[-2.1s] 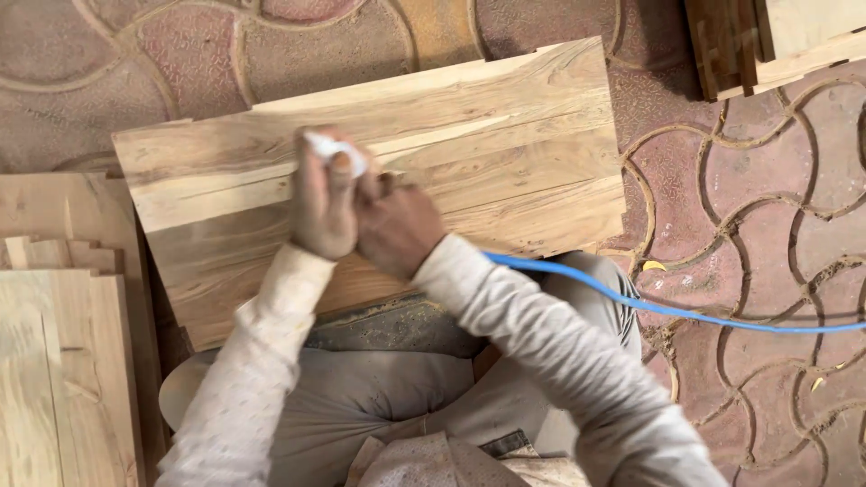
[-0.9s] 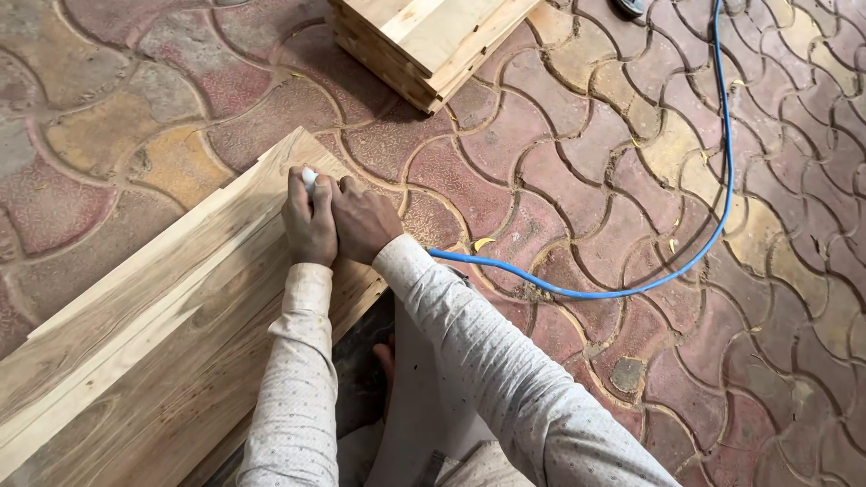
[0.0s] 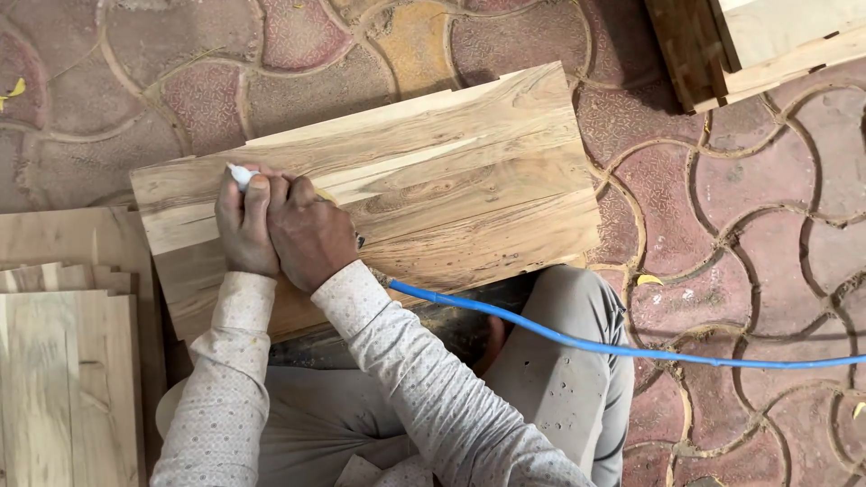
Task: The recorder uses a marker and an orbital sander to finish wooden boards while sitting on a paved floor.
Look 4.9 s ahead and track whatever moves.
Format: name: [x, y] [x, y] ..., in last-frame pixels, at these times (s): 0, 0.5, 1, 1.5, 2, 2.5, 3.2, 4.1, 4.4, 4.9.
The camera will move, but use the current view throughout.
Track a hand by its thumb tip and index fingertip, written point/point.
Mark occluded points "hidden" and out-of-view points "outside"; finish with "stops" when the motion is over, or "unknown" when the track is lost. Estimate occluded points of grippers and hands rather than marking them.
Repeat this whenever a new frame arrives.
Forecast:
small white glue bottle (marker): [242, 176] [382, 120] [335, 131] [290, 92] [423, 45] [44, 154] [59, 367] [80, 281] [111, 337] [400, 186]
orbital sander with blue hose: [300, 237] [412, 197] [379, 203] [349, 168] [454, 128] [156, 211] [150, 367] [173, 301] [195, 349] [436, 248]
left hand: [259, 176]/[268, 175] [397, 119]/[399, 128] [348, 133]/[354, 138] [308, 94]/[317, 97] [437, 50]/[436, 36] [58, 152]/[89, 147] [49, 355]/[81, 339] [77, 279]/[106, 263] [111, 332]/[139, 316] [414, 189]/[402, 185]
right hand: [279, 210]/[288, 193] [396, 169]/[412, 135] [357, 169]/[371, 140] [329, 143]/[333, 95] [418, 113]/[435, 67] [117, 194]/[106, 148] [128, 348]/[106, 325] [142, 279]/[129, 251] [171, 332]/[154, 309] [431, 242]/[439, 189]

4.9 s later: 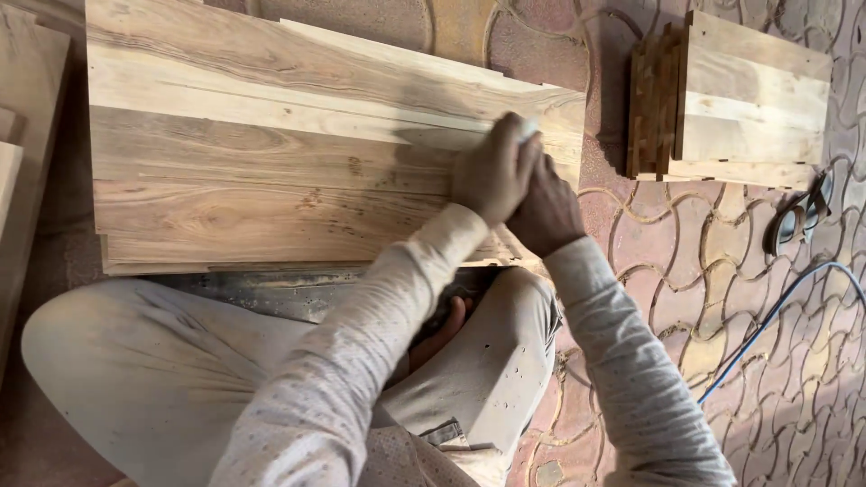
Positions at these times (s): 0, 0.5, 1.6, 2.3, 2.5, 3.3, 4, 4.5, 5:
small white glue bottle (marker): [526, 131] [596, 186] [585, 189] [586, 189] [494, 154] [538, 176] [526, 158] [639, 177] [614, 177]
orbital sander with blue hose: [511, 196] [494, 187] [505, 193] [502, 187] [424, 166] [463, 177] [457, 161] [547, 176] [534, 178]
left hand: [541, 138]/[526, 131] [605, 197]/[593, 184] [608, 191]/[595, 181] [609, 191]/[596, 186] [524, 156]/[513, 156] [558, 181]/[546, 173] [551, 159]/[539, 154] [654, 185]/[648, 171] [634, 179]/[622, 173]
right hand: [491, 192]/[516, 149] [612, 186]/[567, 183] [570, 180]/[536, 185] [530, 221]/[533, 207] [522, 210]/[525, 196] [513, 204]/[517, 186] [488, 185]/[505, 155] [557, 208]/[565, 196] [553, 200]/[563, 178]

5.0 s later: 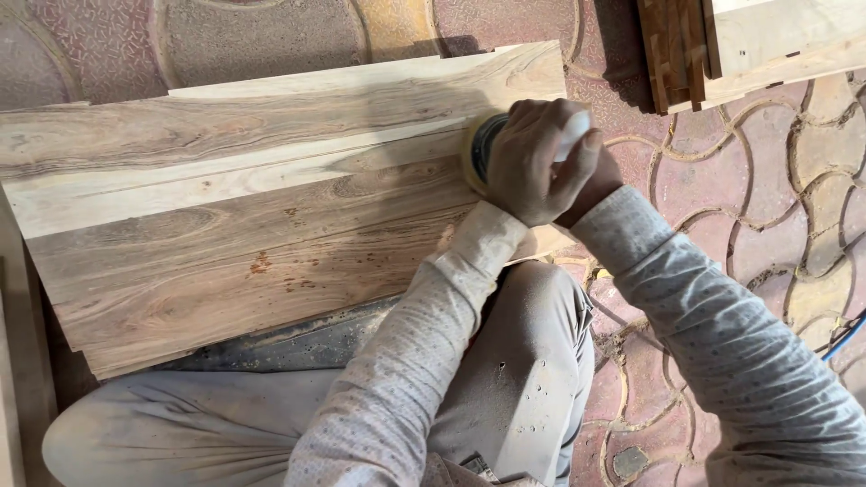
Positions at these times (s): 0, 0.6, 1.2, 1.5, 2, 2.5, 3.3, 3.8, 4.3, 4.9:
small white glue bottle (marker): [572, 133] [615, 130] [622, 151] [598, 149] [603, 139] [605, 135] [602, 119] [571, 123] [533, 134] [575, 139]
orbital sander with blue hose: [492, 150] [533, 146] [542, 160] [517, 154] [522, 149] [524, 150] [519, 143] [495, 137] [465, 143] [498, 147]
left hand: [594, 131]/[584, 124] [640, 133]/[624, 121] [644, 153]/[628, 142] [627, 149]/[613, 139] [625, 139]/[609, 128] [624, 132]/[609, 122] [620, 119]/[606, 113] [592, 119]/[579, 115] [566, 129]/[555, 126] [597, 141]/[586, 127]
right hand: [531, 164]/[539, 136] [562, 166]/[561, 147] [560, 160]/[559, 147] [540, 166]/[548, 142] [566, 146]/[554, 136] [561, 123]/[545, 132] [551, 113]/[540, 114] [565, 131]/[545, 131] [533, 139]/[519, 130] [488, 101]/[493, 83]

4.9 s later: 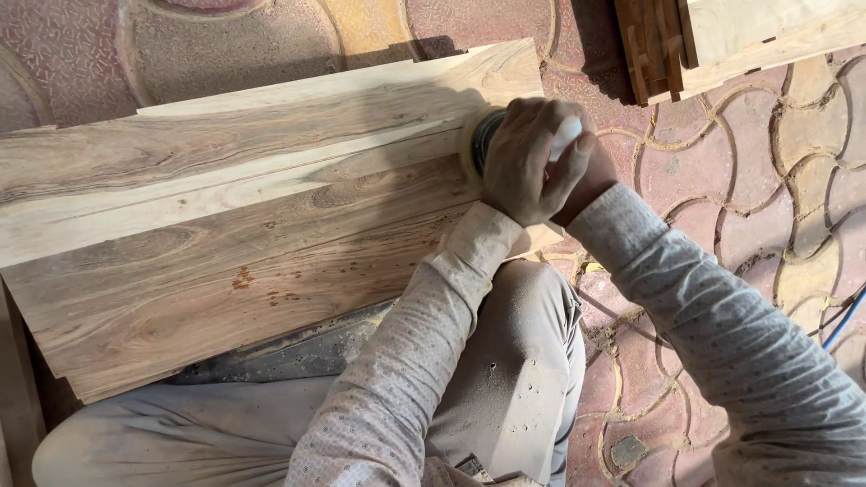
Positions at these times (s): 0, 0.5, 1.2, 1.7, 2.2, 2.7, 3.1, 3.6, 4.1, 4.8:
small white glue bottle (marker): [564, 135] [512, 60] [530, 52] [517, 100] [521, 63] [513, 28] [504, 13] [454, 26] [386, 8] [381, 44]
orbital sander with blue hose: [490, 145] [459, 148] [479, 148] [475, 181] [479, 152] [475, 123] [465, 124] [427, 134] [393, 121] [383, 150]
left hand: [586, 136]/[575, 123] [525, 67]/[515, 39] [545, 70]/[538, 52] [532, 97]/[521, 71] [534, 84]/[522, 63] [528, 43]/[515, 27] [512, 30]/[502, 2] [472, 62]/[459, 41] [406, 28]/outside [399, 59]/[384, 24]
right hand: [478, 98]/[483, 79] [437, 135]/[457, 115] [454, 140]/[483, 131] [460, 158]/[475, 153] [450, 143]/[473, 130] [439, 117]/[468, 97] [437, 109]/[456, 89] [402, 120]/[421, 107] [355, 125]/[383, 103] [352, 147]/[377, 123]

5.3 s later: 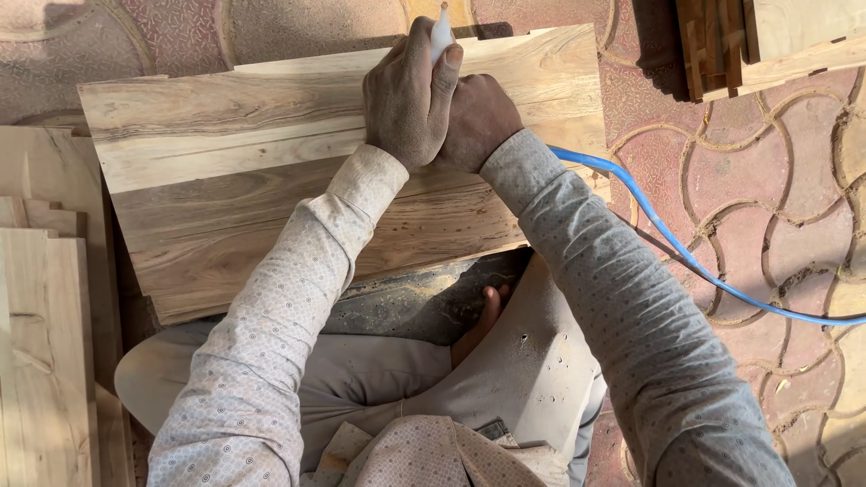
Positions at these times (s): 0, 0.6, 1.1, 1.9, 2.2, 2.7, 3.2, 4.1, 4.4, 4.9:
small white glue bottle (marker): [441, 37] [435, 45] [412, 16] [374, 46] [352, 35] [312, 71] [286, 111] [259, 26] [440, 150] [466, 164]
orbital sander with blue hose: [440, 135] [432, 138] [418, 123] [391, 140] [379, 135] [352, 154] [334, 186] [313, 129] [443, 219] [465, 234]
left hand: [455, 47]/[441, 40] [452, 52]/[439, 45] [428, 28]/[422, 21] [390, 52]/[381, 46] [365, 44]/[358, 19] [323, 63]/[322, 57] [300, 115]/[309, 120] [279, 41]/[287, 31] [453, 161]/[443, 144] [479, 181]/[467, 158]
right hand: [412, 131]/[435, 119] [409, 126]/[424, 119] [389, 111]/[410, 106] [365, 137]/[380, 117] [353, 127]/[371, 113] [325, 142]/[335, 125] [322, 180]/[329, 170] [282, 118]/[302, 103] [422, 200]/[436, 188] [436, 217]/[449, 197]

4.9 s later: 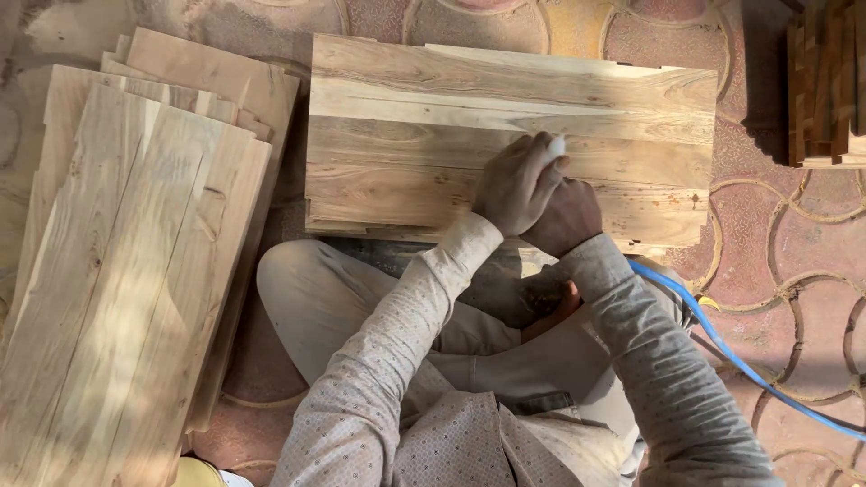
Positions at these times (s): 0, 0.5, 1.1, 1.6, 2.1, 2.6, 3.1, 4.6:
small white glue bottle (marker): [553, 149] outside outside outside outside outside [723, 28] [468, 64]
orbital sander with blue hose: [534, 216] [334, 94] [411, 46] [428, 53] [333, 38] [380, 47] [667, 114] [474, 144]
left hand: [562, 161]/[554, 147] outside/[335, 9] outside outside outside outside [727, 38]/[708, 42] [481, 68]/[478, 79]
right hand: [509, 205]/[524, 192] [318, 75]/[327, 73] [381, 47]/[401, 26] [397, 55]/[420, 39] [307, 38]/[324, 21] [350, 55]/[360, 32] [634, 110]/[651, 97] [444, 141]/[457, 131]

